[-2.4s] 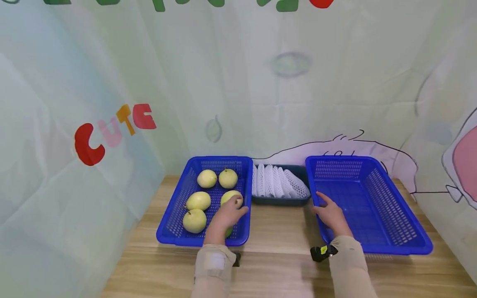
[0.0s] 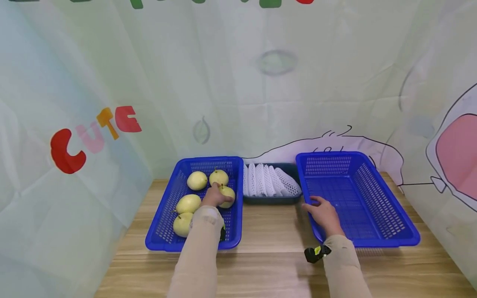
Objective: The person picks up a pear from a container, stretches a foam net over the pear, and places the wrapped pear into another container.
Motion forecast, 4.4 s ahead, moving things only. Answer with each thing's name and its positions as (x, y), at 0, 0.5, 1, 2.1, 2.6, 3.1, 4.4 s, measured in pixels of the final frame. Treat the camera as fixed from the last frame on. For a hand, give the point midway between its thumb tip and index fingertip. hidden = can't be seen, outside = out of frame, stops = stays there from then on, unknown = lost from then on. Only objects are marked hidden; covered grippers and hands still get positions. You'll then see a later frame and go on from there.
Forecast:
yellow pear: (225, 197) (223, 194) (225, 183) (267, 197) (274, 207) (272, 211) (275, 218)
left hand: (218, 191) (216, 186) (218, 177) (257, 190) (264, 202) (264, 207) (268, 216)

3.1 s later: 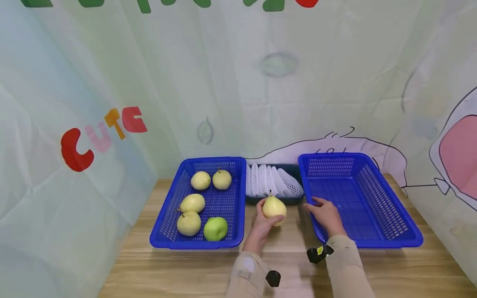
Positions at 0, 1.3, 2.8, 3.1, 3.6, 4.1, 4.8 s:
yellow pear: (274, 210) (277, 218) (277, 222) stops
left hand: (266, 207) (270, 216) unknown
right hand: (299, 201) (299, 201) (299, 201) (299, 201) (300, 199) (291, 184) (276, 185)

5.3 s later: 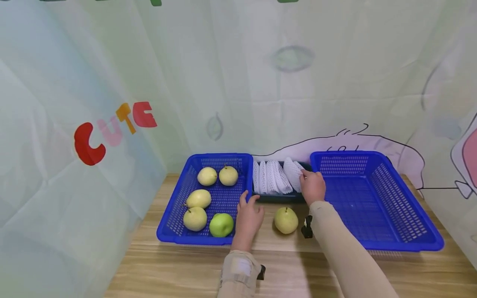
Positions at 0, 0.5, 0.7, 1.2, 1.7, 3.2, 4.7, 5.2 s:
white foam net: (294, 174) (295, 164) (295, 162) (293, 165) (287, 181) (283, 179) (285, 202) (287, 210)
left hand: (252, 200) (252, 200) (251, 199) (250, 183) (275, 179) (262, 171) (264, 208) (264, 214)
right hand: (291, 171) (298, 164) (299, 163) (298, 167) (290, 177) (289, 173) (284, 211) (288, 218)

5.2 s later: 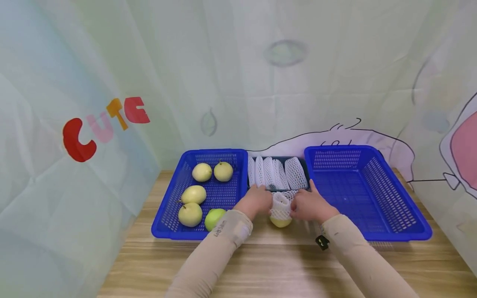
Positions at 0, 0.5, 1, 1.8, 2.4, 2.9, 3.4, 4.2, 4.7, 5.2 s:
left hand: (259, 210) (258, 213) (262, 206) (259, 206) (257, 211) (261, 212) (263, 214) (267, 210) (266, 208) (270, 208)
right hand: (283, 213) (285, 220) (284, 215) (285, 208) (283, 210) (283, 212) (280, 212) (280, 210) (276, 207) (272, 206)

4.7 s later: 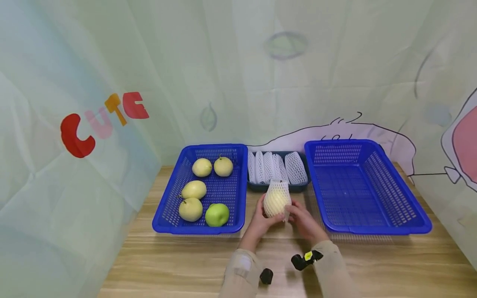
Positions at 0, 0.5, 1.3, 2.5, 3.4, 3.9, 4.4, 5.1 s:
yellow pear: (277, 204) (282, 203) (349, 139) (324, 163) stops
white foam net: (277, 200) (282, 200) (351, 136) (324, 160) stops
left hand: (266, 203) (270, 203) (234, 200) (236, 203) (236, 201) (234, 198) unknown
right hand: (276, 202) (272, 201) (339, 136) (316, 163) unknown

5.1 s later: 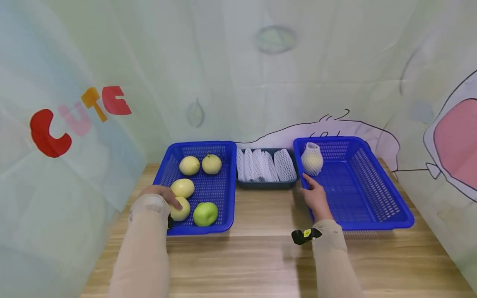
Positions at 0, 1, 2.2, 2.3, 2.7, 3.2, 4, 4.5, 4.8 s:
yellow pear: (180, 209) (180, 194) (202, 179) (205, 179) (221, 177) (248, 178) (265, 186) (268, 196) (270, 201)
left hand: (166, 200) (176, 188) (185, 171) (189, 170) (210, 172) (241, 175) (255, 182) (259, 192) (261, 198)

